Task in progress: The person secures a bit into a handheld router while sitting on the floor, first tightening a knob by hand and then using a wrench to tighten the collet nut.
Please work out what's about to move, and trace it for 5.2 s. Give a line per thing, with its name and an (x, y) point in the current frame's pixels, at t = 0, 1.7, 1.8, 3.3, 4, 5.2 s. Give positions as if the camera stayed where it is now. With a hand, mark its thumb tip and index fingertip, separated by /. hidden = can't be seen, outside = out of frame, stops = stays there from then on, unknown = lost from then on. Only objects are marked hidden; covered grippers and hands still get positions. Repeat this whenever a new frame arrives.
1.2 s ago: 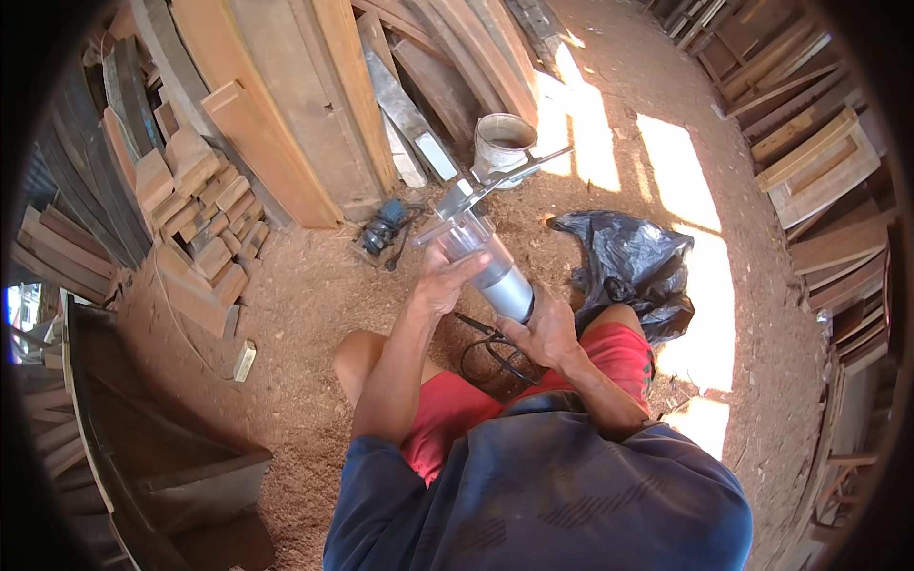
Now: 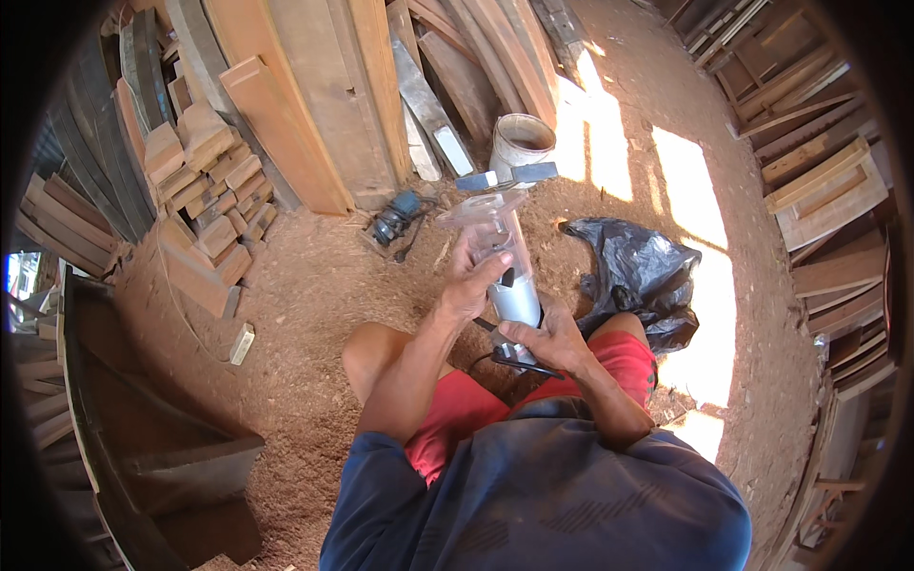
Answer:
left hand: (505, 257)/(504, 228) (525, 296)/(521, 244) (526, 298)/(524, 244) (528, 289)/(521, 245) (490, 277)/(530, 241) (499, 283)/(513, 253)
right hand: (503, 326)/(508, 312) (538, 347)/(523, 292) (542, 347)/(523, 294) (545, 339)/(521, 290) (549, 335)/(515, 301) (604, 274)/(605, 269)

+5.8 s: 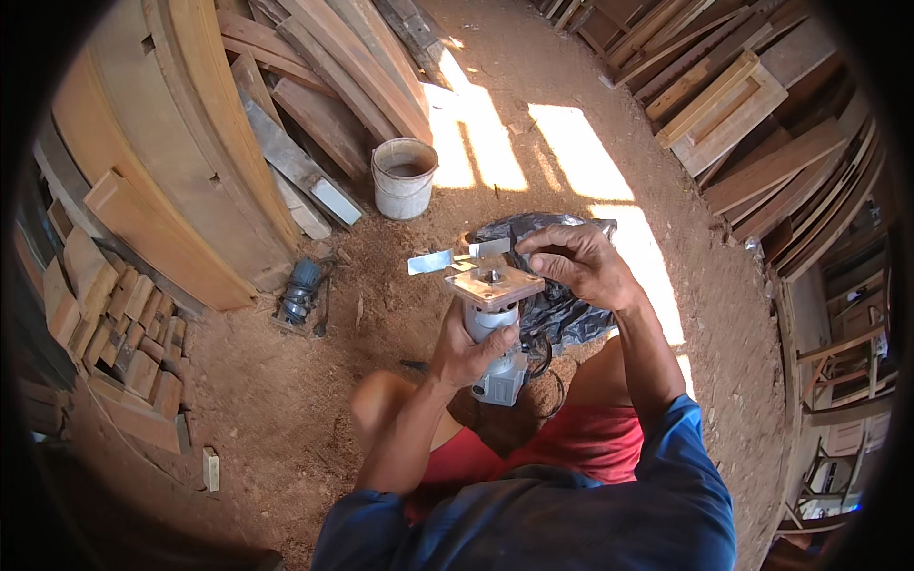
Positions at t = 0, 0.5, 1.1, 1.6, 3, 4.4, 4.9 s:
silver handheld router with clear base and edge guide: (494, 325) (547, 359) (569, 365) (545, 346) (547, 347) (533, 338) (521, 334)
left hand: (514, 333)/(503, 293) (568, 370)/(554, 326) (586, 377)/(578, 346) (553, 340)/(553, 325) (571, 359)/(552, 314) (550, 345)/(541, 316) (541, 343)/(526, 307)
right hand: (530, 266)/(521, 256) (566, 316)/(559, 309) (590, 323)/(582, 318) (599, 334)/(594, 318) (583, 303)/(572, 291) (579, 364)/(580, 348) (559, 361)/(555, 338)

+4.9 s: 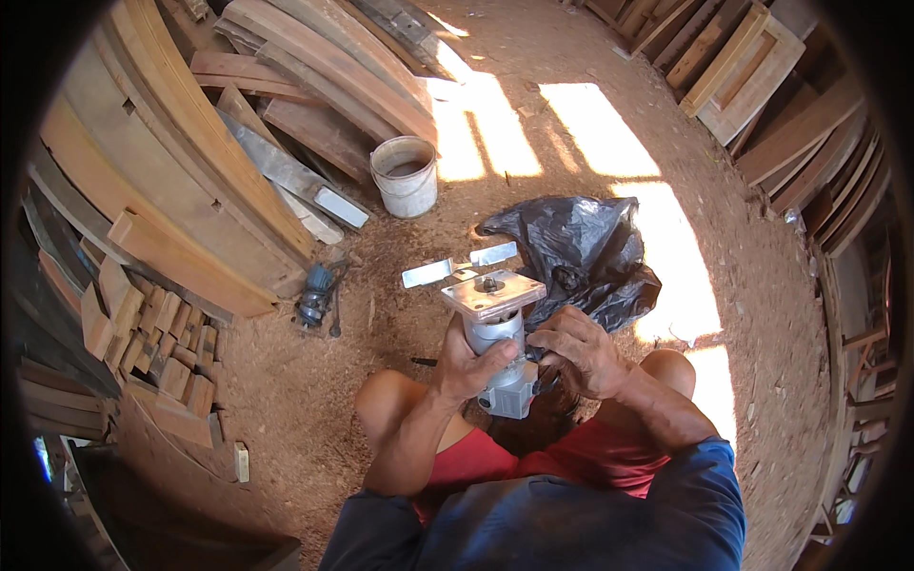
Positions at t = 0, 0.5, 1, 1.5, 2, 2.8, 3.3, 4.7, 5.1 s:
left hand: (514, 346)/(505, 305) (503, 339)/(491, 301) (502, 342)/(497, 304) (514, 349)/(506, 303) (515, 337)/(503, 303) (514, 340)/(508, 306) (517, 339)/(503, 299) (484, 324)/(496, 298) (478, 313)/(502, 301)
right hand: (543, 364)/(532, 339) (532, 353)/(524, 338) (528, 358)/(527, 353) (559, 376)/(564, 345) (510, 411)/(514, 358) (508, 406)/(517, 355) (508, 404)/(519, 352) (509, 399)/(521, 345) (544, 344)/(542, 315)

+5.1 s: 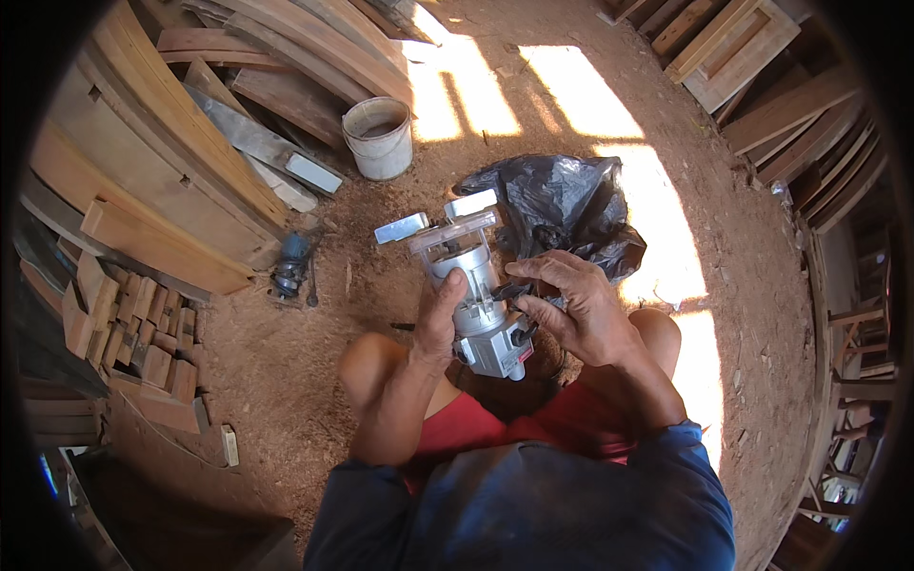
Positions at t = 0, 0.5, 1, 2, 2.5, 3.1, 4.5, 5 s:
silver handheld router with clear base and edge guide: (473, 288) (481, 298) (466, 286) (474, 282) (472, 280) (466, 279) (502, 346) (505, 338)
left hand: (456, 271)/(481, 259) (473, 279)/(496, 270) (464, 276)/(478, 257) (477, 277)/(482, 254) (490, 288)/(476, 250) (477, 285)/(474, 254) (497, 358)/(525, 318) (507, 346)/(527, 310)
right hand: (527, 303)/(525, 271) (523, 314)/(523, 295) (515, 364)/(517, 311) (492, 354)/(497, 303) (496, 361)/(500, 299) (489, 362)/(494, 306) (514, 286)/(499, 278) (518, 270)/(511, 266)

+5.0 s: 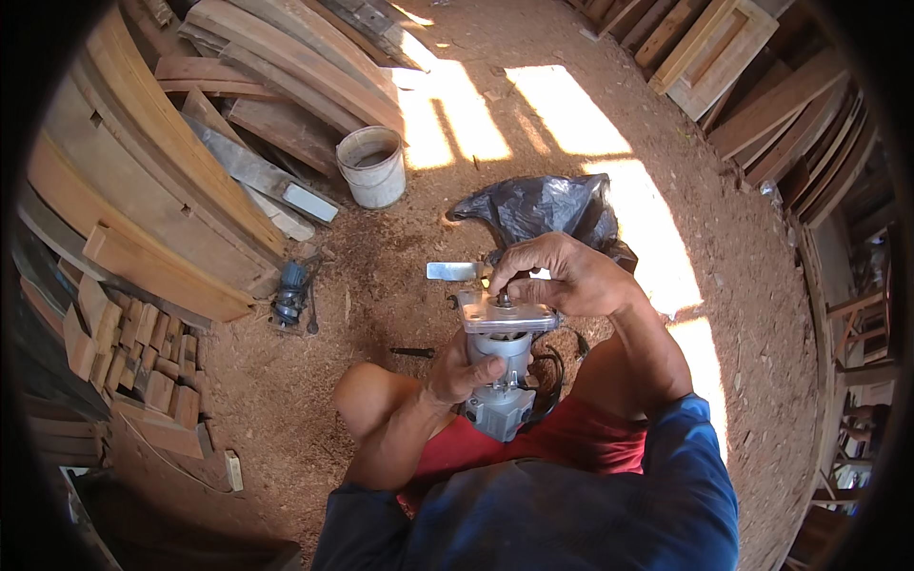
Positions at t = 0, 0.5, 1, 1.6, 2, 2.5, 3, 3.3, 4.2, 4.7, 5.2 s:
silver handheld router with clear base and edge guide: (500, 357) (507, 353) (509, 353) (509, 352) (508, 352) (496, 327) (486, 319) (492, 321) (541, 258) (559, 277) (542, 276)
left hand: (502, 364)/(521, 330) (512, 362)/(527, 327) (512, 361)/(529, 325) (517, 360)/(525, 324) (517, 360)/(527, 324) (520, 337)/(500, 295) (513, 326)/(485, 289) (519, 330)/(487, 290) (572, 289)/(555, 215) (586, 303)/(578, 236) (577, 303)/(555, 213)
right hand: (509, 292)/(502, 288) (518, 299)/(512, 295) (522, 303)/(505, 294) (523, 302)/(508, 296) (521, 303)/(506, 296) (554, 270)/(539, 255) (539, 281)/(528, 270) (541, 275)/(527, 268) (609, 174)/(577, 172) (633, 196)/(597, 195) (579, 204)/(578, 201)

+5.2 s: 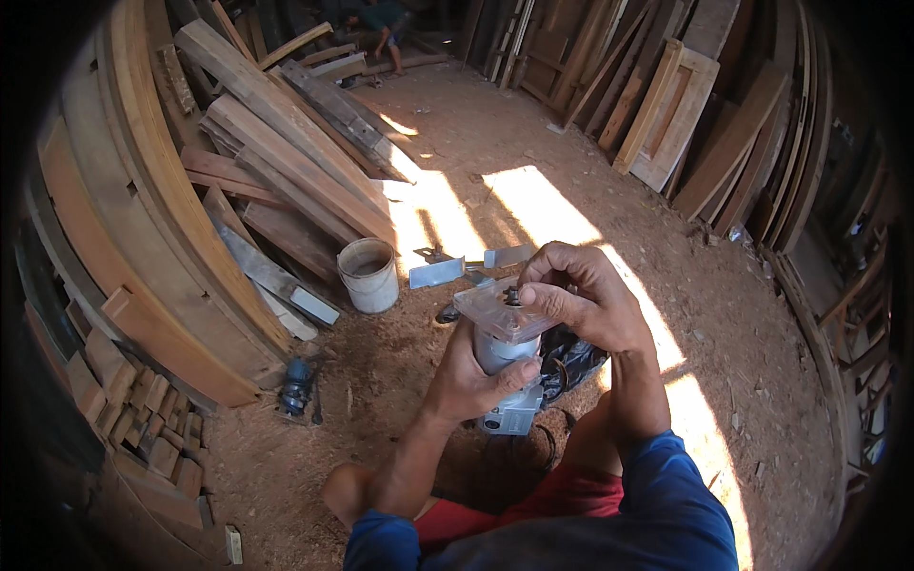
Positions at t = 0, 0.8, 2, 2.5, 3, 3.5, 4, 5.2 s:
silver handheld router with clear base and edge guide: (507, 353) (509, 353) (509, 349) (464, 315) (462, 320) (478, 322) (474, 321) (468, 321)
left hand: (534, 369)/(515, 305) (538, 369)/(507, 304) (531, 361)/(505, 304) (489, 318)/(455, 273) (480, 318)/(453, 287) (497, 323)/(475, 292) (494, 321)/(466, 291) (490, 324)/(463, 291)
right hand: (522, 295)/(525, 293) (528, 309)/(522, 299) (521, 297)/(506, 285) (511, 392)/(534, 310) (492, 395)/(509, 313) (509, 394)/(497, 346) (505, 395)/(494, 352) (496, 398)/(491, 364)

